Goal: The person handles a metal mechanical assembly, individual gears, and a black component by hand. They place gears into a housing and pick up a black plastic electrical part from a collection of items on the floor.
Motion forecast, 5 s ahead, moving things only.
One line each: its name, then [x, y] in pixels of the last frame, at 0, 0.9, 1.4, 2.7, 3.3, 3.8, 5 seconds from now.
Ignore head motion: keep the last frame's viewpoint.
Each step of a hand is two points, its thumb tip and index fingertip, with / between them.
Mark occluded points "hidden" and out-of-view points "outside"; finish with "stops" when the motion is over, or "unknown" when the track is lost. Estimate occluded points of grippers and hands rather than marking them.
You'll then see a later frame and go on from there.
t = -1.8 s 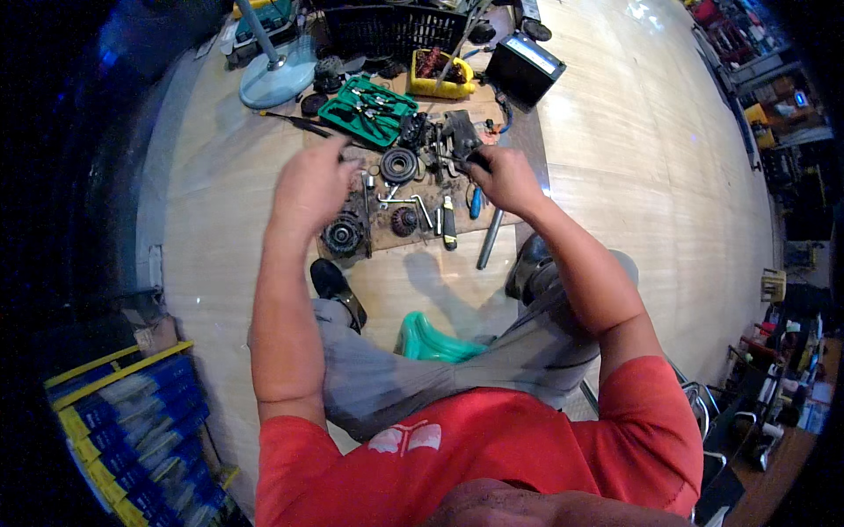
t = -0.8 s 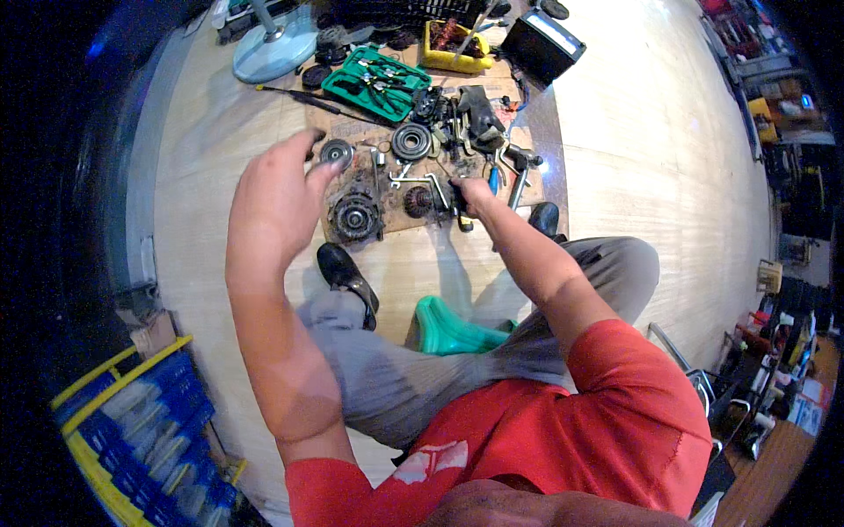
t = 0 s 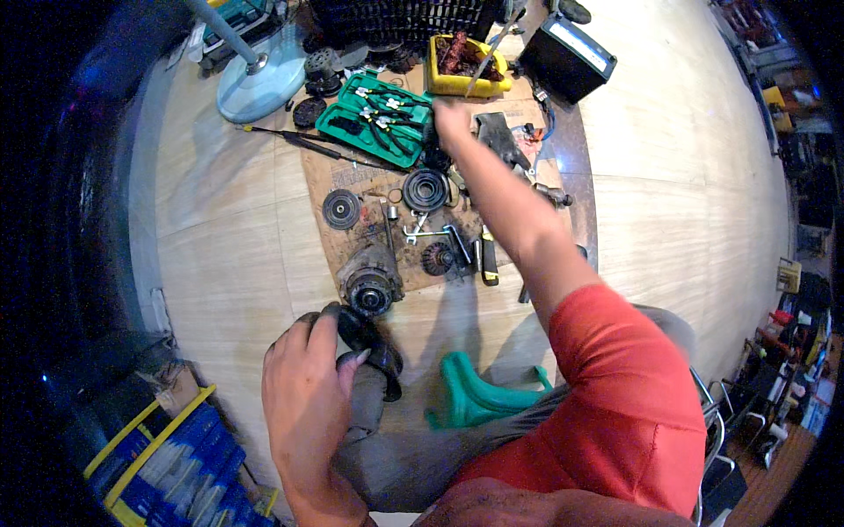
dark toothed metal rotor with shaft and copper windings: [437, 258] [437, 258] [437, 258] [437, 258] [434, 250] [454, 255] [586, 406]
left hand: [351, 363]/[328, 319] outside/[402, 524] [465, 443]/[482, 413] [415, 249]/[394, 242] [441, 250]/[406, 240] [445, 244]/[429, 232] [502, 330]/[478, 263]
right hand: [431, 103]/[433, 109] [504, 308]/[514, 301] [542, 342]/[557, 316] [645, 281]/[629, 260] [597, 275]/[589, 254] [601, 261]/[599, 239] [529, 304]/[520, 271]

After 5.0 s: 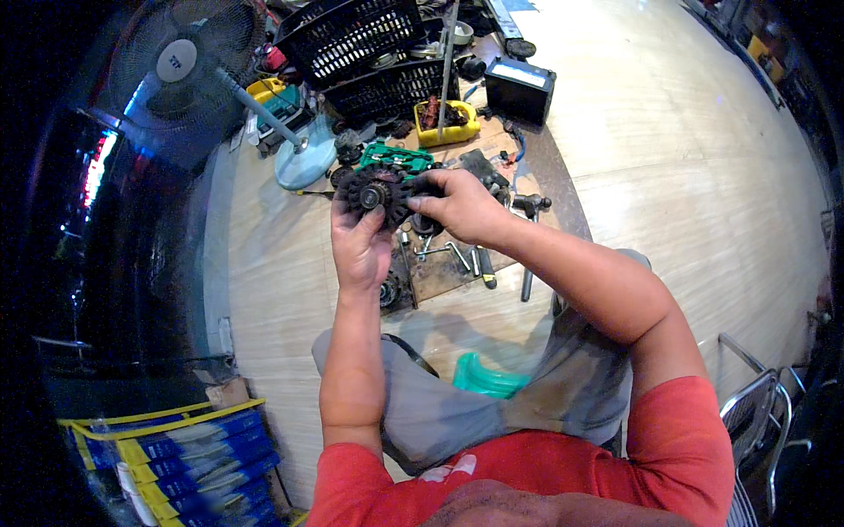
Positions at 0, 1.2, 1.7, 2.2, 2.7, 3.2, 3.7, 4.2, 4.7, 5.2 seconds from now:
dark toothed metal rotor with shaft and copper windings: [376, 196] [363, 199] [378, 217] [393, 216] [359, 204] [328, 203] [342, 218] [356, 217] [384, 217] [373, 212]
left hand: [378, 208]/[361, 177] [365, 208]/[350, 182] [371, 240]/[368, 183] [407, 233]/[381, 190] [346, 200]/[349, 181] [292, 211]/[315, 187] [304, 231]/[330, 192] [340, 208]/[347, 191] [372, 213]/[370, 188] [374, 209]/[362, 191]
right hand: [408, 206]/[412, 197] [412, 171]/[417, 159] [428, 139]/[429, 142] [438, 114]/[428, 119] [431, 129]/[423, 133] [462, 115]/[458, 121] [485, 85]/[482, 88] [462, 102]/[480, 75] [419, 205]/[406, 191] [415, 187]/[419, 178]

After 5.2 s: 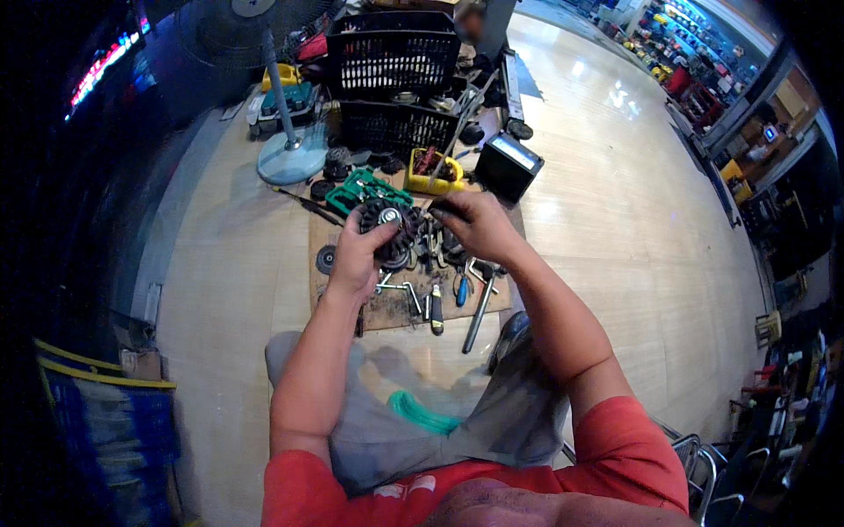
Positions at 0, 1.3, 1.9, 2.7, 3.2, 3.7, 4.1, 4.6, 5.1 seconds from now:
dark toothed metal rotor with shaft and copper windings: [389, 225] [336, 214] [341, 213] [382, 228] [396, 240] [398, 242] [398, 242] [399, 236] [351, 217]
left hand: [393, 223]/[382, 203] [315, 203]/[330, 191] [320, 201]/[332, 194] [354, 216]/[372, 200] [386, 241]/[392, 209] [387, 246]/[395, 209] [391, 254]/[396, 210] [400, 249]/[393, 208] [340, 203]/[345, 192]
right hand: [437, 216]/[440, 210] [502, 226]/[501, 226] [520, 232]/[521, 225] [421, 233]/[420, 227] [430, 247]/[421, 235] [441, 233]/[432, 222] [441, 238]/[432, 227] [448, 224]/[442, 214] [436, 256]/[435, 247]

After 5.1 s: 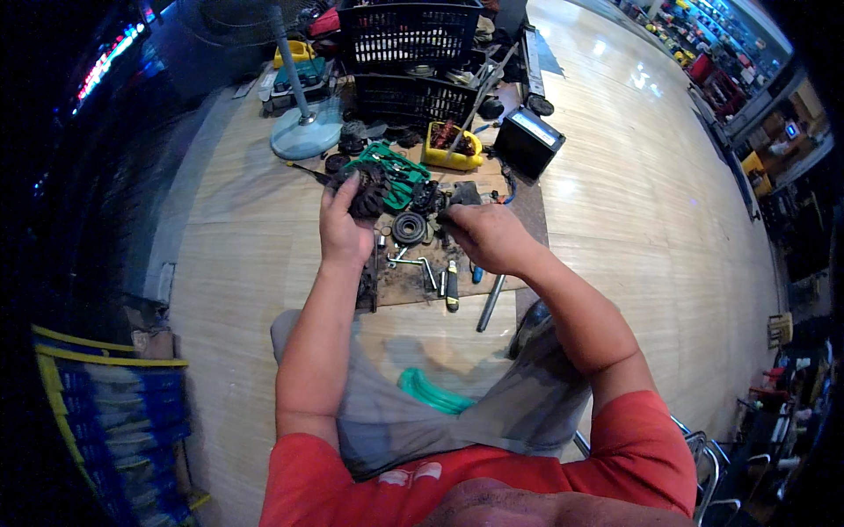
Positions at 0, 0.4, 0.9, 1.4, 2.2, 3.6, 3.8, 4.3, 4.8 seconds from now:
dark toothed metal rotor with shaft and copper windings: [363, 190] [340, 186] [310, 185] [383, 198] [385, 202] [405, 204] [418, 207] [423, 213] [430, 214]
left hand: [351, 176]/[356, 164] [313, 175]/[329, 163] [282, 177]/[297, 167] [364, 187]/[376, 175] [379, 198]/[382, 180] [395, 192]/[400, 178] [407, 197]/[412, 180] [424, 211]/[421, 187] [431, 215]/[421, 189]
right hand: [451, 232]/[450, 223] [479, 211]/[475, 205] [540, 197]/[538, 195] [488, 242]/[485, 207] [458, 201]/[454, 193] [448, 249]/[443, 213] [445, 226]/[441, 212] [453, 209]/[449, 203] [470, 196]/[465, 197]

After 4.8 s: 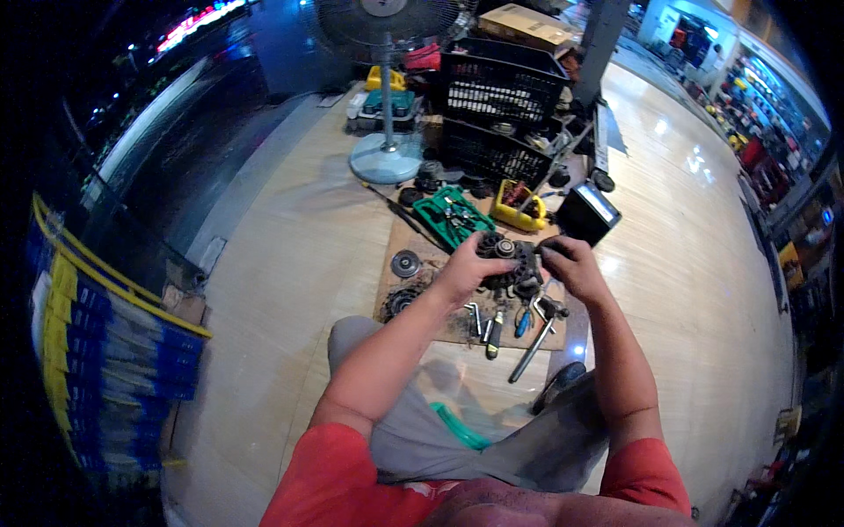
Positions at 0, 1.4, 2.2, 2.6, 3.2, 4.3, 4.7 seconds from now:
dark toothed metal rotor with shaft and copper windings: [508, 261] [441, 221] [503, 252] [503, 259] [485, 245] [472, 235] [512, 261]
left hand: [509, 262]/[503, 237] [443, 213]/[441, 198] [506, 254]/[502, 227] [503, 263]/[501, 232] [497, 248]/[488, 227] [474, 227]/[469, 212] [519, 266]/[515, 237]
right hand: [544, 253]/[538, 253] [604, 276]/[604, 274] [523, 270]/[518, 267] [526, 269]/[522, 263] [545, 273]/[541, 270] [575, 288]/[571, 263] [525, 275]/[518, 269]

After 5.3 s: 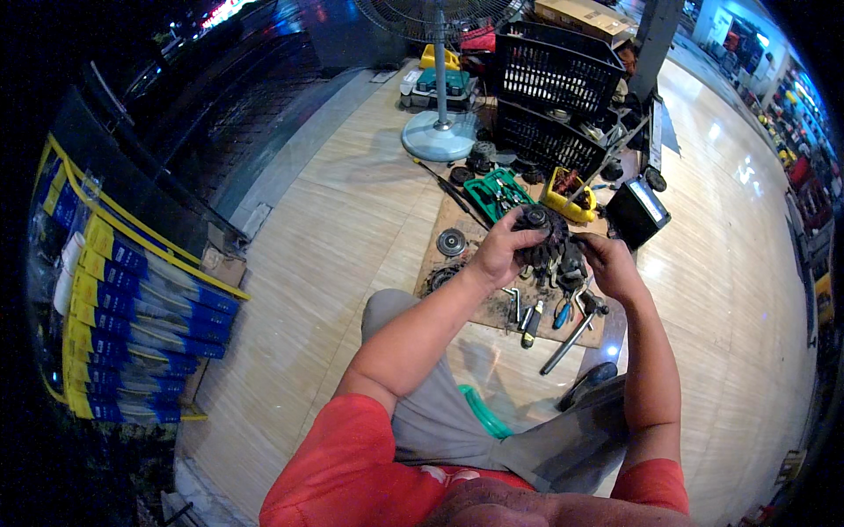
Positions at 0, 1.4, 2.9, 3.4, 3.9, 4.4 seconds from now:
dark toothed metal rotor with shaft and copper windings: [539, 233] [491, 204] [456, 193] [540, 262] [532, 256] [497, 216]
left hand: [541, 232]/[545, 210] [478, 190]/[490, 183] [436, 178]/[460, 171] [534, 263]/[547, 238] [534, 267]/[539, 235] [485, 199]/[501, 197]
right hand: [585, 250]/[580, 242] [585, 280]/[586, 275] [662, 330]/[667, 322] [566, 293]/[582, 242] [577, 269]/[573, 263] [579, 288]/[582, 286]

